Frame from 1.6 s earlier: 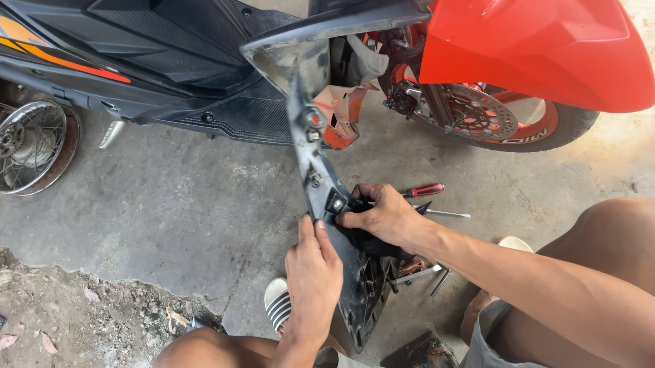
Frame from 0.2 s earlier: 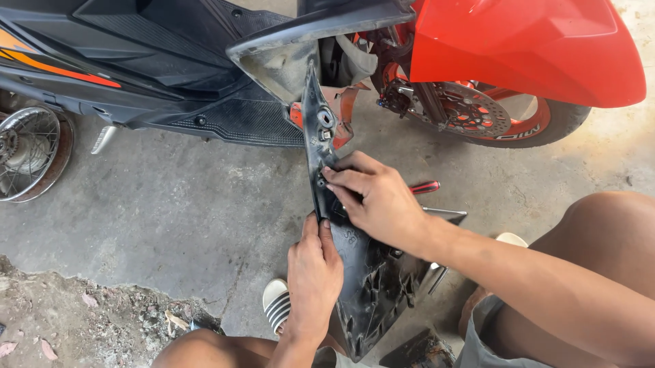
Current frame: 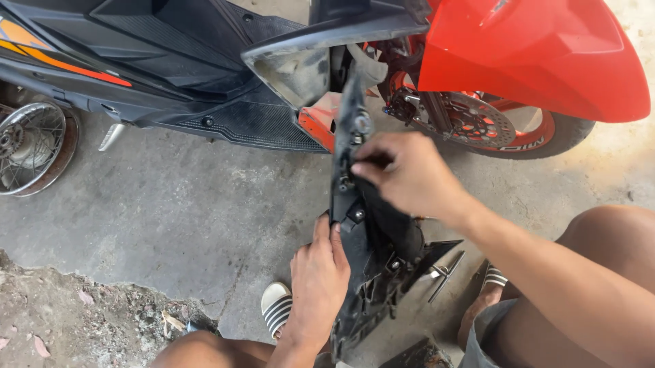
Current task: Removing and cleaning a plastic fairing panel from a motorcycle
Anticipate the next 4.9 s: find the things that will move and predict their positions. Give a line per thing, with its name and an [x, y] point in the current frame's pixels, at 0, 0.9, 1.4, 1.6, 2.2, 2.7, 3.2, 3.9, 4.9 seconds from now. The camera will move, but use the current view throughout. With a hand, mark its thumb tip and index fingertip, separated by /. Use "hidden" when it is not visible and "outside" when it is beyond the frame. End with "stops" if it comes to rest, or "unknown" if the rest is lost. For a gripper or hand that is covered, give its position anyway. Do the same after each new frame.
black plastic fairing panel: [360, 258] [361, 246] [368, 242] [354, 232] [305, 252] [194, 211] [224, 211] [219, 212] [210, 201]
black cleaning rag: [389, 210] [336, 150] [378, 111] [364, 132] [403, 140] [381, 195] [368, 196] [370, 198] [374, 196]
left hand: [335, 233]/[330, 227] [335, 230]/[333, 218] [342, 229]/[335, 216] [342, 228]/[333, 224] [306, 195]/[317, 179] [295, 186]/[299, 182] [321, 199]/[318, 206] [317, 195]/[309, 205] [325, 185]/[286, 181]
right hand: [364, 173]/[359, 159] [362, 178]/[337, 149] [378, 132]/[373, 110] [364, 138]/[368, 131] [416, 118]/[408, 98] [380, 191]/[373, 180] [366, 214]/[372, 201] [368, 211]/[379, 206] [366, 204]/[384, 204]

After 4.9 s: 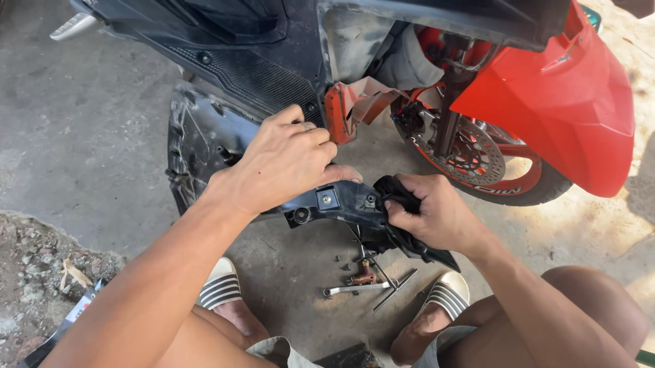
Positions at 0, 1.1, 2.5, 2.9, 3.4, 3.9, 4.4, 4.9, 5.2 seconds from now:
black plastic fairing panel: [227, 153] [211, 165] [328, 188] [297, 194] [313, 240] [317, 255] [300, 257] stops
black cleaning rag: [401, 204] [391, 203] [405, 173] [398, 180] [395, 183] [386, 161] [369, 202] [400, 236] [401, 227]
left hand: [364, 179]/[318, 161] [345, 156]/[303, 165] [322, 143]/[314, 157] [275, 131]/[281, 159] [304, 148]/[298, 186] [309, 158]/[300, 197] [304, 175]/[290, 208] [293, 173]/[286, 202] [296, 176]/[284, 210]
right hand: [391, 210]/[409, 215] [383, 214]/[402, 219] [405, 157]/[406, 138] [402, 163]/[394, 156] [394, 174]/[374, 154] [402, 178]/[376, 151] [384, 218]/[363, 204] [403, 198]/[374, 174] [403, 186]/[381, 165]

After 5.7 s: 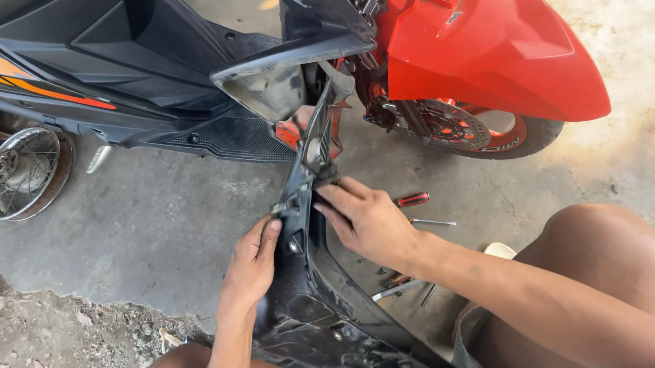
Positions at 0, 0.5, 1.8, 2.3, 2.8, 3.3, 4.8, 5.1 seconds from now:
black plastic fairing panel: [302, 286] [306, 298] [314, 296] [318, 299] [314, 299] stops
black cleaning rag: [327, 179] [322, 221] [351, 210] [360, 211] [365, 213] [356, 220] [339, 192] [332, 206]
left hand: [277, 224]/[284, 235] [289, 209]/[300, 218] [304, 202]/[308, 207] [304, 212]/[304, 213] [304, 204]/[310, 211] [296, 202]/[303, 210] [294, 205]/[300, 218] [295, 205]/[301, 217]
right hand: [325, 207]/[317, 190] [322, 240]/[330, 232] [321, 186]/[327, 187] [333, 192]/[319, 183] [321, 173]/[331, 188] [329, 180]/[337, 193] [339, 168]/[336, 150] [320, 195]/[318, 179]

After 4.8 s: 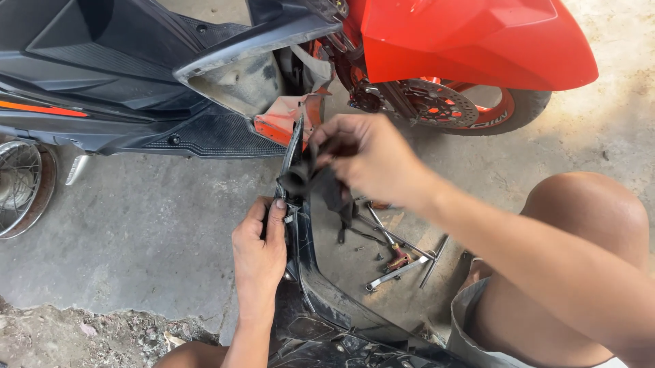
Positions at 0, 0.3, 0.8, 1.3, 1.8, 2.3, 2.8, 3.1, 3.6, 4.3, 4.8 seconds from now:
black plastic fairing panel: [305, 291] [305, 292] [303, 294] [305, 293] [299, 302] [299, 298] [292, 299] [294, 296] [297, 296] [297, 293] [292, 297]
black cleaning rag: [322, 186] [318, 200] [323, 176] [315, 165] [301, 178] [306, 176] [306, 182] [321, 177] [290, 193] [299, 189] [308, 201]
left hand: [279, 203]/[287, 215] [279, 203]/[287, 214] [274, 200]/[285, 214] [270, 207]/[280, 200] [267, 203]/[284, 208] [270, 200]/[284, 218] [256, 200]/[272, 214] [266, 200]/[276, 214] [267, 197]/[278, 223] [268, 199]/[279, 222] [261, 204]/[276, 218]
right hand: [319, 161]/[315, 143] [303, 190]/[302, 174] [324, 174]/[319, 150] [304, 180]/[311, 184] [301, 212]/[281, 189] [314, 195]/[297, 198] [302, 189]/[311, 198] [314, 171]/[330, 163] [285, 202]/[305, 216] [300, 192]/[314, 202] [299, 187]/[319, 198]

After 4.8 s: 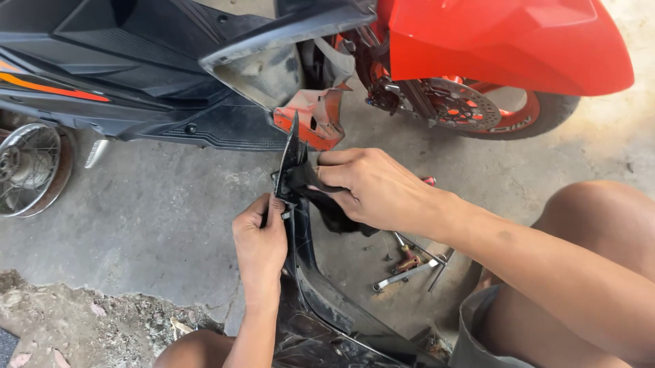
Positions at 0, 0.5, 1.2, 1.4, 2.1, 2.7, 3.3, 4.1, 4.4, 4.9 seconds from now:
black cleaning rag: [322, 196] [308, 182] [308, 199] [296, 195] [293, 197] [297, 185] [312, 204] [321, 194] [343, 208] [341, 201]
left hand: [273, 198]/[288, 212] [272, 195]/[282, 197] [274, 188]/[280, 230] [267, 191]/[274, 233] [243, 191]/[271, 211] [259, 193]/[269, 230] [259, 197]/[277, 230] [257, 193]/[275, 222] [270, 194]/[275, 231] [284, 191]/[282, 230]
right hand: [314, 182]/[333, 193] [302, 191]/[302, 187] [297, 200]/[290, 202] [307, 189]/[301, 196] [331, 182]/[294, 176] [304, 204]/[284, 185] [325, 199]/[283, 183] [313, 158]/[286, 171] [311, 145]/[307, 163] [345, 168]/[340, 172]

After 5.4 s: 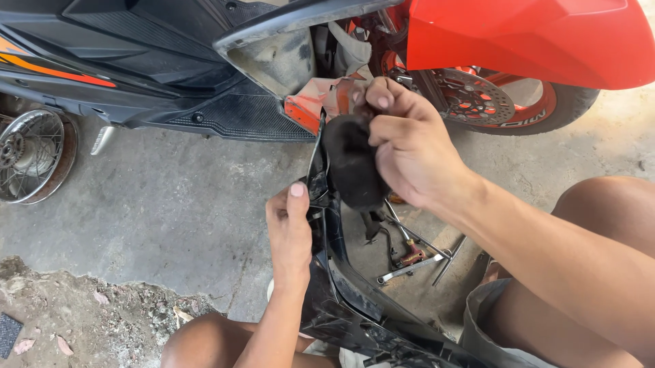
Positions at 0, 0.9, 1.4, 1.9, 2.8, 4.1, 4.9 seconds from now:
black cleaning rag: [353, 164] [331, 170] [313, 155] [336, 168] [324, 172] [330, 165] [307, 169]
left hand: [301, 189]/[301, 219] [256, 189]/[279, 206] [258, 186]/[286, 193] [236, 192]/[275, 181] [261, 200]/[287, 199] [286, 192]/[301, 215] [269, 184]/[292, 206]
right hand: [374, 149]/[380, 115] [323, 172]/[322, 156] [315, 198]/[303, 180] [347, 149]/[338, 134] [313, 189]/[321, 179] [354, 184]/[321, 182] [329, 194]/[293, 175]

